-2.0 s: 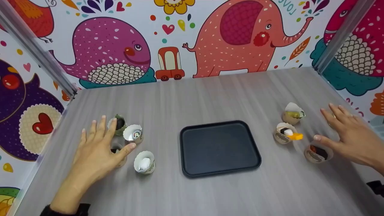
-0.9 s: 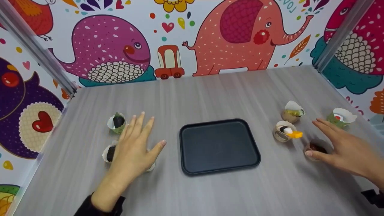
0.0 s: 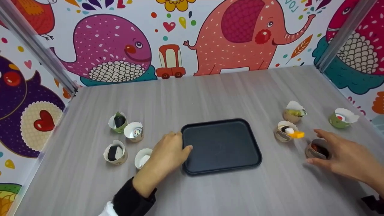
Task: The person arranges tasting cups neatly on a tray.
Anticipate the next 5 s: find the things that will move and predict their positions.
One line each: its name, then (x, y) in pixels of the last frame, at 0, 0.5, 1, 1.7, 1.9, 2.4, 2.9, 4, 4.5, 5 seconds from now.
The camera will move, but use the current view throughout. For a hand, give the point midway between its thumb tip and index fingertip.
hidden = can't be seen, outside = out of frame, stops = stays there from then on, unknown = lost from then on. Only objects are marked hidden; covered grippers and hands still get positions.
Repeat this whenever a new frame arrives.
brown paper cup with red roe sushi: (318, 151) (319, 151) (320, 152) (321, 141) (320, 138) (316, 131) (299, 122) (249, 114) (241, 120) (240, 123)
left hand: (185, 145) (183, 154) stops
right hand: (309, 150) (313, 154) (315, 156) (314, 146) (312, 143) (307, 135) (294, 127) (245, 117) (239, 123) (238, 127)

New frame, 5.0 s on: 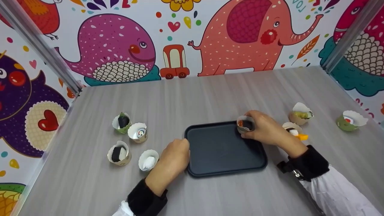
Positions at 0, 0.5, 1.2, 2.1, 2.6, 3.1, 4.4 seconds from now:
right hand: (243, 129) (244, 126) (272, 119) (324, 118) (355, 114) (357, 117) unknown

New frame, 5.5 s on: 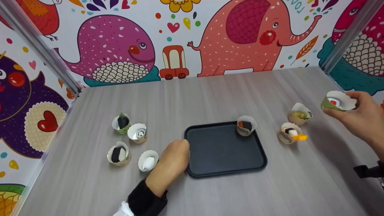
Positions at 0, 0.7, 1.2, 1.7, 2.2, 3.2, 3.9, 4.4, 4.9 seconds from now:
green paper cup with red-centered maki roll: (338, 103) (294, 102) (266, 105) (244, 109) (234, 113) (228, 122) (229, 126) stops
right hand: (336, 105) (290, 105) (262, 108) (241, 113) (231, 117) (226, 128) (227, 132) (232, 128) (250, 114)

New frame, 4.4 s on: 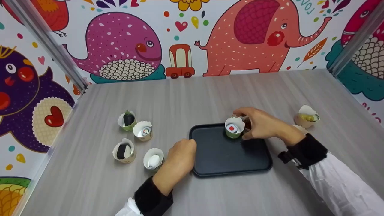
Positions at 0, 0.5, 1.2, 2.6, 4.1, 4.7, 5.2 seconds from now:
brown paper cup with orange-tailed shrimp sushi: (299, 130) (299, 130) (299, 130) (297, 135) (299, 125) (275, 111) (248, 106)
right hand: (238, 128) (257, 115) (292, 130) (292, 135) (293, 129) (271, 115) (244, 110)

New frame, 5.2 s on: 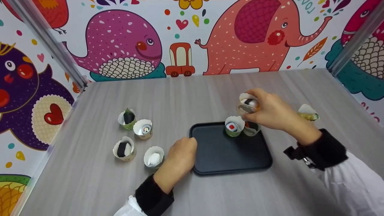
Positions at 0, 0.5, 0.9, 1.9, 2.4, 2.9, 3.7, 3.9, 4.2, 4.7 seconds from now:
brown paper cup with orange-tailed shrimp sushi: (248, 104) (219, 115) (214, 120) (214, 127) stops
right hand: (244, 109) (216, 119) (211, 124) (216, 132) (217, 132) (219, 128) (263, 109) (277, 106) (296, 103) (306, 112)

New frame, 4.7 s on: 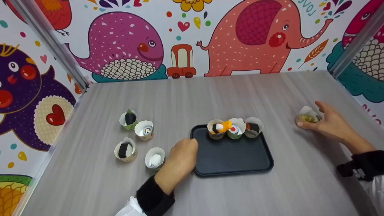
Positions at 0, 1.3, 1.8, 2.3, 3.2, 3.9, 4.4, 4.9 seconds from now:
brown paper cup with yellow-green sushi: (308, 117) (299, 111) (282, 103) (257, 99) (208, 110) (195, 124) (197, 129) (198, 130)
right hand: (307, 114) (293, 113) (276, 106) (251, 103) (205, 113) (192, 127) (193, 134) (194, 131)

